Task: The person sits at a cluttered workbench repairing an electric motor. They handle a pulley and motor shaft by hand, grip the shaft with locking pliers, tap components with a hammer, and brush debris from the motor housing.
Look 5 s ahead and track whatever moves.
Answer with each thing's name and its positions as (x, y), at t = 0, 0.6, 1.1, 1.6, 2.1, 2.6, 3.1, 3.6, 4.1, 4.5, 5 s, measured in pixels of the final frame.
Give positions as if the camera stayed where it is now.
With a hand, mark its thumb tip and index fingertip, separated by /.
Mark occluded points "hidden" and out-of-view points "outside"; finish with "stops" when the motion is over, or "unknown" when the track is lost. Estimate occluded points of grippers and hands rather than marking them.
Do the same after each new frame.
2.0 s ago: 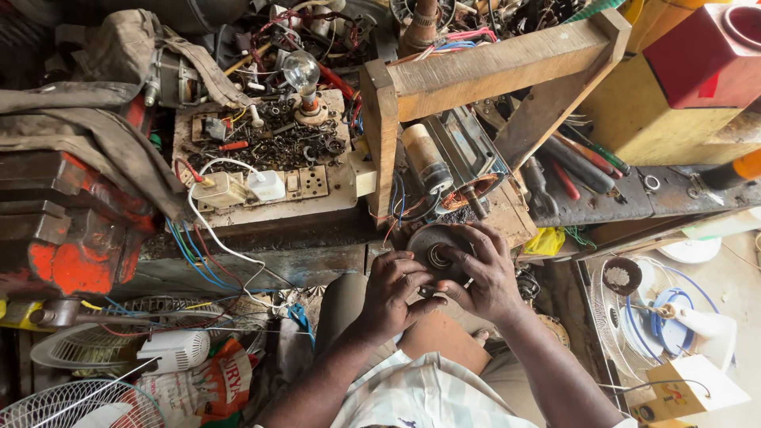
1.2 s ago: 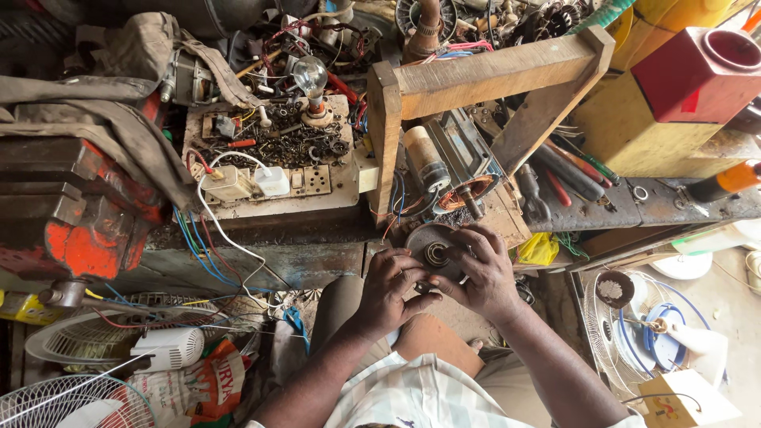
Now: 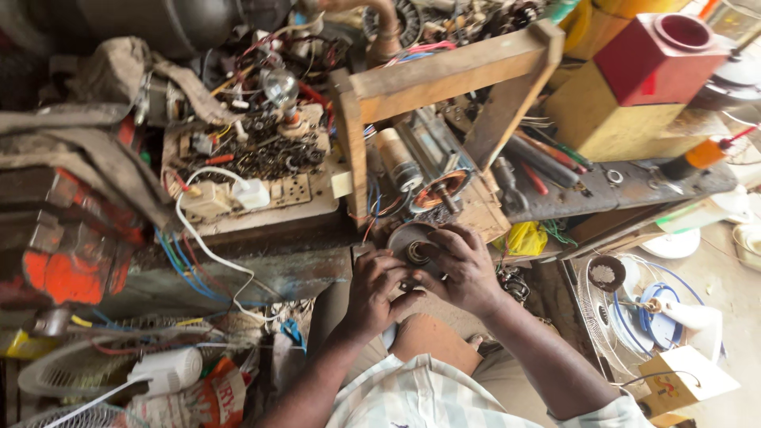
dark round grease cup: hidden (581, 53) (592, 93) (604, 136) (618, 186) (539, 303) (517, 281) (520, 277) (516, 275) (533, 271) (560, 248)
left hand: (430, 289)/(417, 264) (457, 248)/(448, 229) (461, 262)/(445, 243) (460, 266)/(443, 247) (458, 267)/(450, 243) (506, 314)/(520, 257) (494, 302)/(514, 252) (499, 298)/(514, 252) (494, 298)/(503, 247) (504, 298)/(513, 242) (520, 294)/(518, 233)
right hand: (419, 271)/(426, 239) (531, 176)/(580, 140) (540, 86)/(561, 30) (528, 84)/(553, 47) (570, 212)/(684, 182) (513, 339)/(613, 281) (529, 328)/(519, 298) (519, 316)/(505, 296) (523, 323)/(532, 290) (549, 334)/(591, 271) (531, 291)/(599, 230)

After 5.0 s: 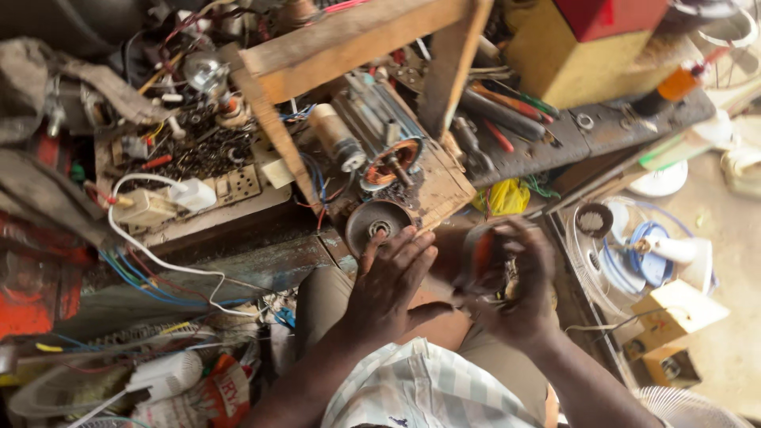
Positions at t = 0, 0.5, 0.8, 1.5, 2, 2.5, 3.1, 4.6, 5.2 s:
dark round grease cup: (473, 259) (530, 39) (516, 47) (484, 63) stops
left hand: (447, 307)/(427, 248) (371, 275)/(351, 230) (372, 275)/(357, 237) stops
right hand: (460, 302)/(519, 230) (508, 65)/outside (496, 67)/outside (372, 257)/(372, 219) (368, 274)/(377, 220) (380, 280)/(376, 230) (379, 271)/(378, 221) (381, 254)/(389, 219) (362, 248)/(371, 213)

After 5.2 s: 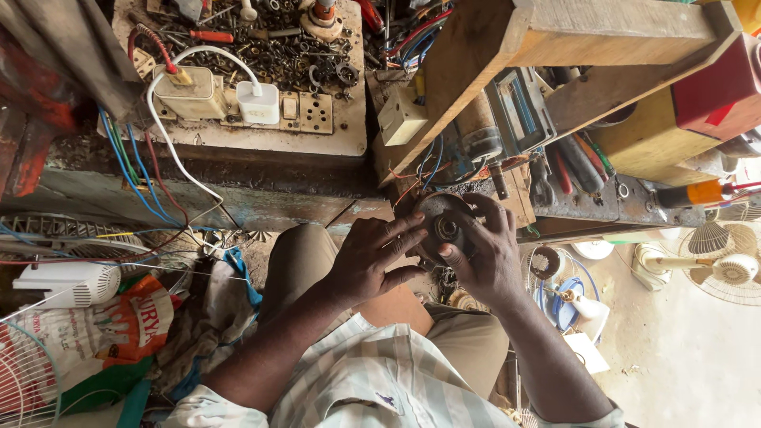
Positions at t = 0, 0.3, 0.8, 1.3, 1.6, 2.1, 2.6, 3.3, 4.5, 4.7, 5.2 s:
right hand: (437, 247)/(448, 211) (438, 248)/(443, 214) (455, 259)/(451, 218) (436, 275)/(449, 228) (449, 266)/(458, 216) (447, 274)/(454, 231) (449, 274)/(456, 228) (476, 270)/(473, 236) (478, 249)/(471, 227) (470, 245)/(464, 224) (474, 255)/(463, 228)

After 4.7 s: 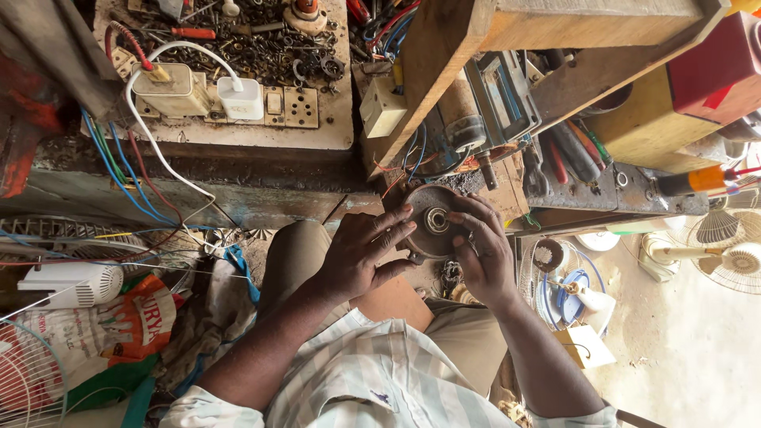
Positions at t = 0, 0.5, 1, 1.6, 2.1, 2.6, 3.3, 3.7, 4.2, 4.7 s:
right hand: (458, 236)/(452, 215) (463, 246)/(451, 220) (442, 260)/(452, 217) (438, 266)/(447, 217) (452, 259)/(457, 217) (444, 269)/(449, 223) (424, 276)/(439, 228) (424, 266)/(444, 219) (425, 286)/(456, 233) (423, 288)/(443, 237)

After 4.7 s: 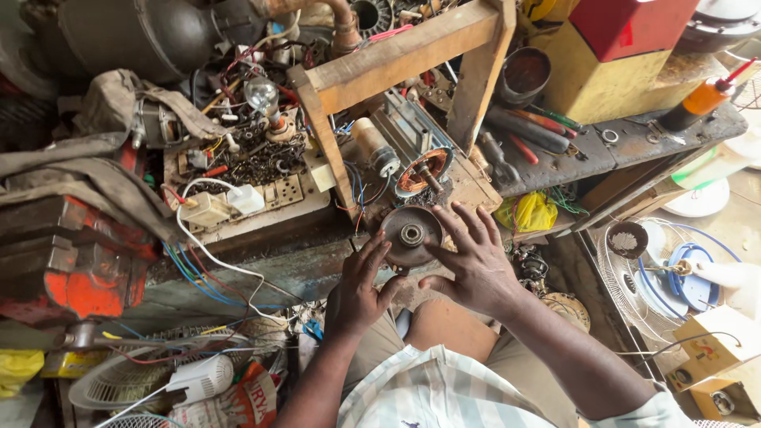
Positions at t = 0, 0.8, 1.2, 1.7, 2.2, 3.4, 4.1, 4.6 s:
grey-brown cloth rag: (83, 164) (83, 164) (83, 164) (83, 164) (83, 164) (109, 142) outside (476, 38)
left hand: (406, 278)/(387, 239) (406, 278)/(385, 241) (406, 279)/(386, 242) (406, 278)/(387, 242) (406, 278)/(387, 242) (113, 145)/(56, 104) outside (608, 142)/(670, 54)
right hand: (419, 287)/(424, 239) (404, 268)/(415, 221) (434, 241)/(419, 222) (438, 248)/(409, 224) (439, 243)/(409, 219) (455, 219)/(468, 174) (538, 260)/(554, 224) (538, 365)/(571, 289)

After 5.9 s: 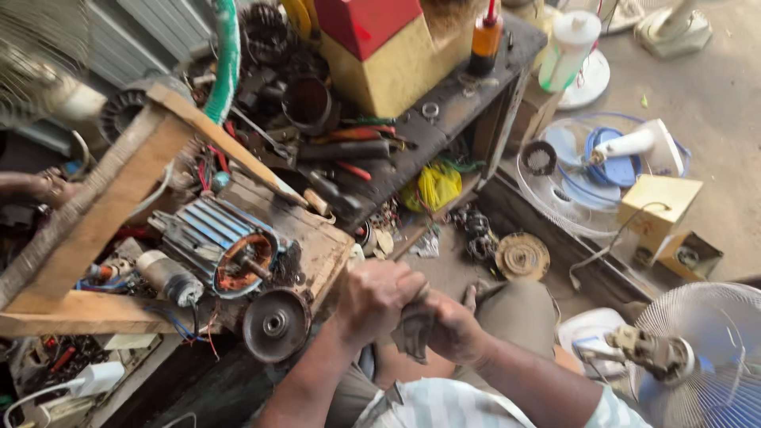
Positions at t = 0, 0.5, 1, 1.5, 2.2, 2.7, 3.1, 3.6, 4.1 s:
grey-brown cloth rag: (414, 323) (431, 307) (356, 362) (328, 387) (347, 346) (353, 363) (339, 356) (380, 351) (359, 304)
left hand: (425, 294)/(411, 290) (374, 258)/(387, 256) outside/(372, 358) outside/(350, 409) (338, 392)/(332, 379) (340, 389)/(336, 371) (334, 362)/(325, 351) (377, 387)/(366, 348) (364, 322)/(354, 307)
right hand: (445, 307)/(395, 312) (433, 325)/(401, 296) (379, 343)/(374, 298) (354, 370)/(340, 345) (286, 262)/(272, 221) (262, 244)/(248, 227) (292, 275)/(290, 265) (402, 357)/(390, 337) (354, 274)/(344, 250)

